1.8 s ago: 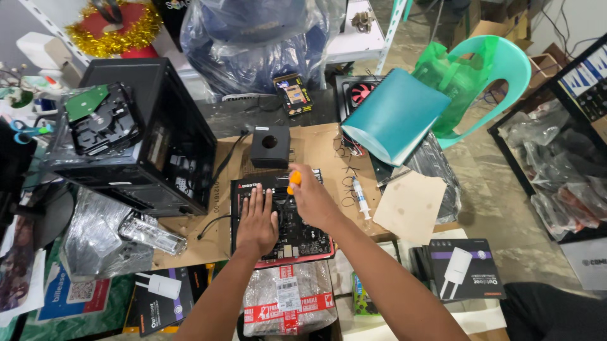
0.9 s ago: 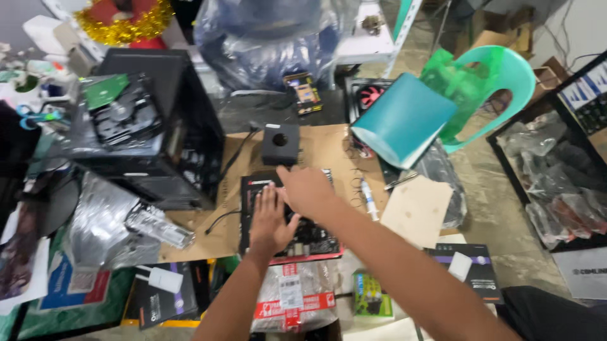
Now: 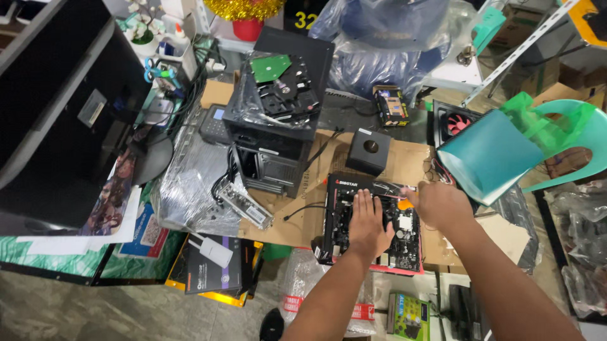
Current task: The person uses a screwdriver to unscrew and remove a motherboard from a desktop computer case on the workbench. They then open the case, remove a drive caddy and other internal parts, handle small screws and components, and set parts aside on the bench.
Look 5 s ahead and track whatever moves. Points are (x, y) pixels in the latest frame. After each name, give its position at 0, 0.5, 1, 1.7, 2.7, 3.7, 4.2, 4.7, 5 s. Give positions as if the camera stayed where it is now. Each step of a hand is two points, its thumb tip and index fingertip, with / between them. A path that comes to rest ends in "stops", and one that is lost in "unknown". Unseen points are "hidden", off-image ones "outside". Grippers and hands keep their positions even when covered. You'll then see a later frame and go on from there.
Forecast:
orange-handled screwdriver: (404, 203) (404, 190) (360, 222) (358, 222) (357, 211) (367, 194) (364, 198) (361, 190) (397, 181)
left hand: (390, 224)/(373, 194) (394, 227)/(376, 197) (396, 226)/(387, 198) (393, 224)/(381, 200) (391, 234)/(390, 215) (395, 227)/(379, 202) (393, 227)/(378, 203) (388, 222)/(387, 200) (385, 224)/(380, 200)
right hand: (405, 190)/(424, 195) (406, 191)/(422, 185) (361, 227)/(361, 200) (360, 221)/(370, 207) (358, 217)/(360, 198) (369, 199)/(366, 187) (362, 184)/(380, 187) (358, 196)/(368, 182) (395, 176)/(408, 170)

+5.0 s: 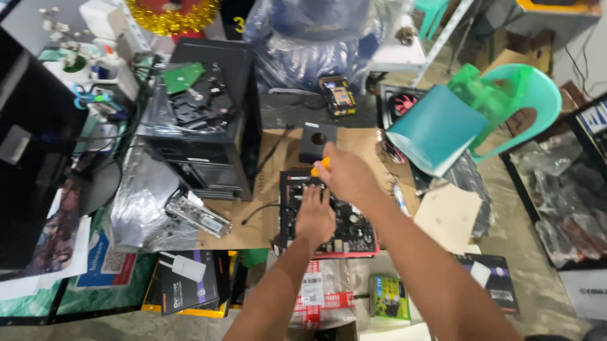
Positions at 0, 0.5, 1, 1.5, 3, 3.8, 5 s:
orange-handled screwdriver: (320, 169) (364, 207) (359, 212) (348, 214) (361, 186) (340, 191) (302, 208)
right hand: (316, 164)/(329, 156) (363, 204)/(369, 195) (358, 213)/(362, 201) (346, 208)/(360, 197) (357, 189)/(365, 178) (347, 197)/(345, 183) (300, 214)/(303, 186)

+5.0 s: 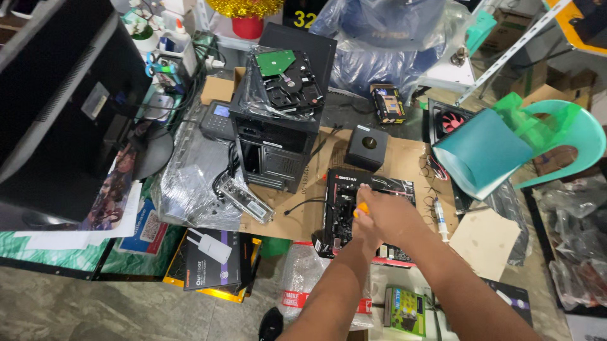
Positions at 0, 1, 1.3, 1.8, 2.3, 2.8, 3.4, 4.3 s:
orange-handled screwdriver: (361, 209) (356, 210) (366, 183) (364, 187) (361, 186) (356, 192) (422, 208) (396, 220)
left hand: (388, 213)/(381, 189) (393, 219)/(386, 190) (392, 217)/(380, 187) (392, 217)/(378, 191) (391, 218)/(381, 190) (393, 217)/(394, 190) (378, 212)/(371, 191) (374, 213)/(369, 193)
right hand: (360, 215)/(364, 188) (351, 201)/(371, 196) (363, 180)/(380, 179) (361, 185)/(378, 182) (362, 187)/(368, 176) (350, 179)/(371, 186) (423, 210)/(426, 202) (401, 226)/(401, 215)

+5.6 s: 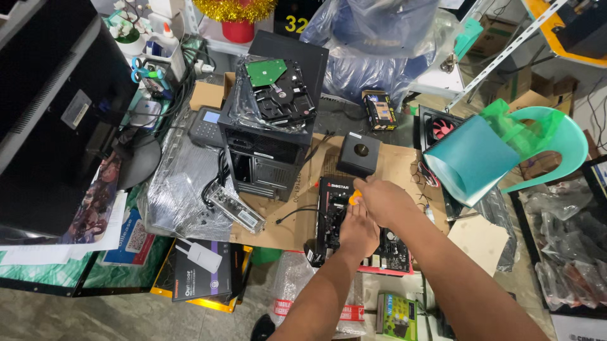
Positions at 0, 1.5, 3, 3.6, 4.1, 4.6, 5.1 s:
orange-handled screwdriver: (356, 197) (389, 188) (432, 201) (299, 209) (296, 203) (303, 206) (303, 206)
motherboard with CPU fan and pink foam backing: (370, 230) (370, 230) (386, 231) (377, 228) stops
left hand: (375, 224)/(366, 202) (378, 236)/(367, 196) (378, 218)/(372, 191) (306, 204)/(299, 197) (299, 230)/(292, 212) (342, 204)/(339, 209) (332, 211)/(333, 209)
right hand: (364, 202)/(363, 189) (371, 186)/(378, 175) (404, 196)/(412, 190) (311, 207)/(313, 191) (336, 182)/(342, 180) (370, 195)/(373, 189) (326, 227)/(325, 233)

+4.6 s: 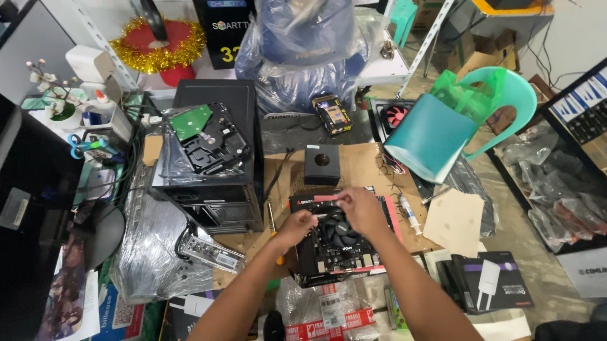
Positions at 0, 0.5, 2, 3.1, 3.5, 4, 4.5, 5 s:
left hand: (318, 217)/(317, 222) (310, 226)/(311, 224) (305, 229)/(307, 228) (320, 217)/(324, 217) (300, 201)/(301, 199) (301, 218)/(301, 215) (300, 219)/(301, 220) (297, 216)/(298, 216)
right hand: (338, 203)/(339, 197) (307, 245)/(308, 250) (308, 236)/(314, 232) (323, 202)/(314, 207) (329, 228)/(336, 203) stops

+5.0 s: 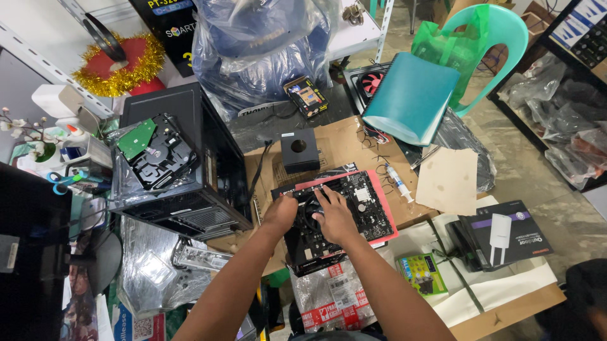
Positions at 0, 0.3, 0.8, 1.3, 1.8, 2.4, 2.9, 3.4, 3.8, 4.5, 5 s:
left hand: (288, 206)/(290, 205) (288, 209)/(291, 209) (276, 210)/(285, 202) (295, 214)/(295, 207) (294, 217)/(297, 214) (297, 219)/(303, 216) (307, 212)/(311, 211) (296, 213)/(296, 209) (303, 256)/(282, 245) (303, 262)/(291, 254) (309, 270)/(284, 245)
right hand: (315, 216)/(317, 190) (315, 216)/(316, 190) (351, 197)/(350, 183) (351, 204)/(348, 196) (385, 206)/(386, 201) (372, 203)/(389, 205) (382, 200)/(399, 201) (368, 197)/(377, 198) (377, 233)/(376, 216) (380, 237)/(378, 227) (379, 237)/(385, 216)

